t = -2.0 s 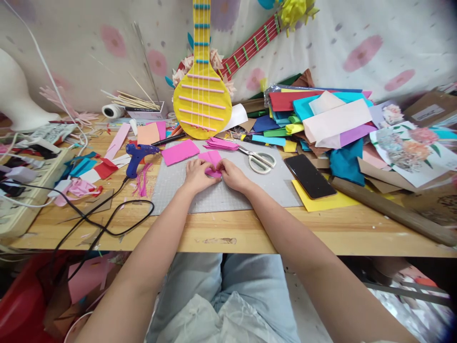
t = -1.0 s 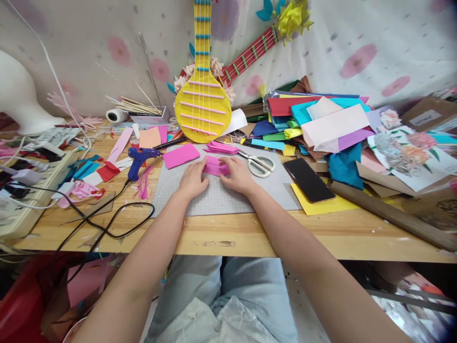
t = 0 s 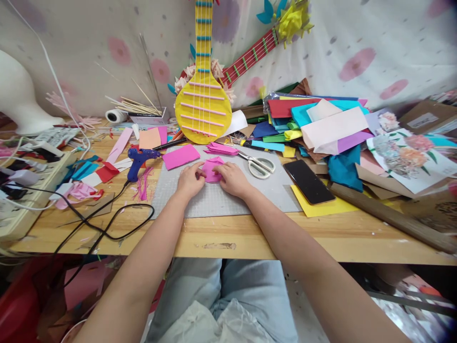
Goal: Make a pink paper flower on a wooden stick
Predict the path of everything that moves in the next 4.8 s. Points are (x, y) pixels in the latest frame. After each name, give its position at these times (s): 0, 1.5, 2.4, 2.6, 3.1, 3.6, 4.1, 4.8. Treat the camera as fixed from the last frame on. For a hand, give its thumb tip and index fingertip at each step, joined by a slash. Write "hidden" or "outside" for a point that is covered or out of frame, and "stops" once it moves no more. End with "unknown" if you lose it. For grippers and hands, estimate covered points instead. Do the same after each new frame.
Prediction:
left hand: (201, 177)/(206, 163) (207, 181)/(208, 180) (213, 178)/(210, 177) (213, 179)/(210, 177) (213, 178)/(210, 177) (196, 178)/(205, 171) (202, 181)/(211, 171) (198, 181)/(210, 165)

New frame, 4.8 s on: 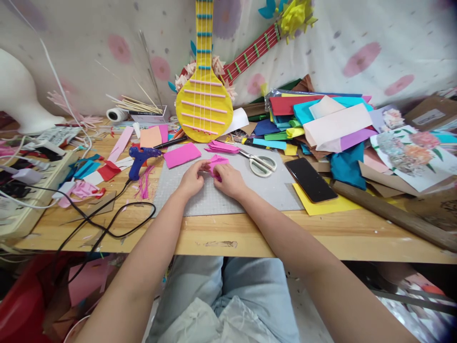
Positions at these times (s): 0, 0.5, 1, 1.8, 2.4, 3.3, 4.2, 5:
left hand: (199, 179)/(211, 163) (214, 173)/(218, 167) (215, 171)/(218, 165) (215, 170)/(216, 163) (214, 171)/(216, 169) stops
right hand: (215, 179)/(213, 176) (227, 171)/(222, 163) (226, 174)/(220, 164) (219, 175)/(219, 164) (222, 173)/(218, 165) (222, 173)/(221, 171) (222, 173)/(218, 175) (216, 175)/(218, 174)

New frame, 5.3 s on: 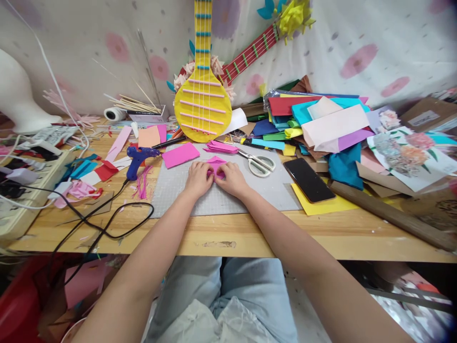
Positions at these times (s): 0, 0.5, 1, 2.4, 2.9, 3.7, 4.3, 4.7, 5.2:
left hand: (213, 175)/(213, 172) (212, 174)/(212, 173) (212, 174)/(212, 174) (210, 175)/(211, 174) (197, 173)/(206, 162) (210, 171)/(206, 161) (208, 176)/(213, 164) (207, 173)/(206, 163) (207, 173)/(202, 158)
right hand: (216, 177)/(217, 175) (215, 178)/(217, 175) (215, 178)/(217, 173) (214, 178)/(216, 175) (216, 174)/(217, 174) (223, 175)/(216, 166) (228, 174)/(221, 168) (223, 173)/(222, 169) (223, 172)/(223, 168)

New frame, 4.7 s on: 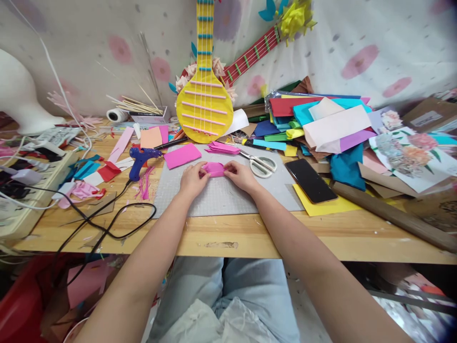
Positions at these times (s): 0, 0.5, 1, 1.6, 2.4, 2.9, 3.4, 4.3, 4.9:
left hand: (208, 174)/(207, 163) (209, 173)/(204, 159) (208, 173)/(206, 167) (212, 174)/(212, 174) (197, 168)/(201, 158) (206, 171)/(210, 159) (213, 173)/(219, 164) (207, 175)/(210, 160) (207, 176)/(213, 168)
right hand: (225, 173)/(223, 170) (225, 172)/(225, 169) (224, 172)/(225, 172) (224, 173)/(225, 168) (231, 171)/(228, 168) (241, 168)/(241, 162) (241, 168)/(241, 162) (235, 169)/(228, 164) (231, 175)/(226, 169)

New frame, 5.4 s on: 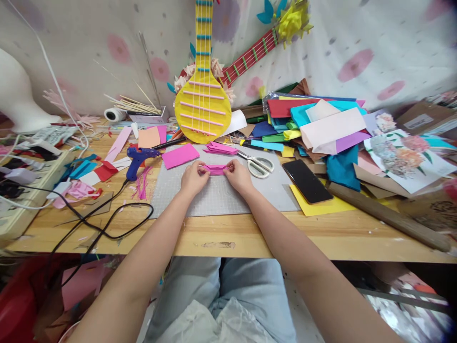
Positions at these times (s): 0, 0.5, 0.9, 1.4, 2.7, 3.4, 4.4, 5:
left hand: (208, 172)/(206, 166) (208, 170)/(206, 164) (208, 171)/(205, 163) (208, 171)/(208, 167) (208, 159)/(207, 157) (215, 169)/(218, 167) (206, 177)/(210, 168) (209, 162)/(207, 163)
right hand: (226, 170)/(226, 167) (224, 169)/(225, 167) (225, 169)/(225, 168) (224, 169)/(225, 168) (229, 165)/(230, 160) (224, 171)/(223, 161) (221, 175)/(221, 173) (217, 167)/(222, 167)

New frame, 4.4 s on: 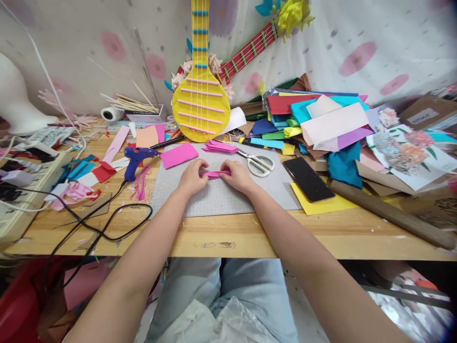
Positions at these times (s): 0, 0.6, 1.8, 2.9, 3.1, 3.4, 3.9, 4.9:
folded pink paper piece: (214, 174) (209, 165) (204, 162) (204, 164) (204, 164) (205, 165) stops
left hand: (205, 176)/(209, 168) (208, 161)/(206, 162) (213, 164)/(212, 162) (208, 163)/(209, 162) (213, 165)/(212, 165) (210, 163)/(209, 162) (204, 160)/(205, 160) (209, 162)/(200, 153)
right hand: (221, 174)/(221, 172) (216, 166)/(221, 166) (212, 164)/(214, 169) (211, 172)/(212, 167) (212, 170)/(215, 170) (212, 171)/(217, 172) (213, 172)/(219, 172) (214, 175)/(219, 174)

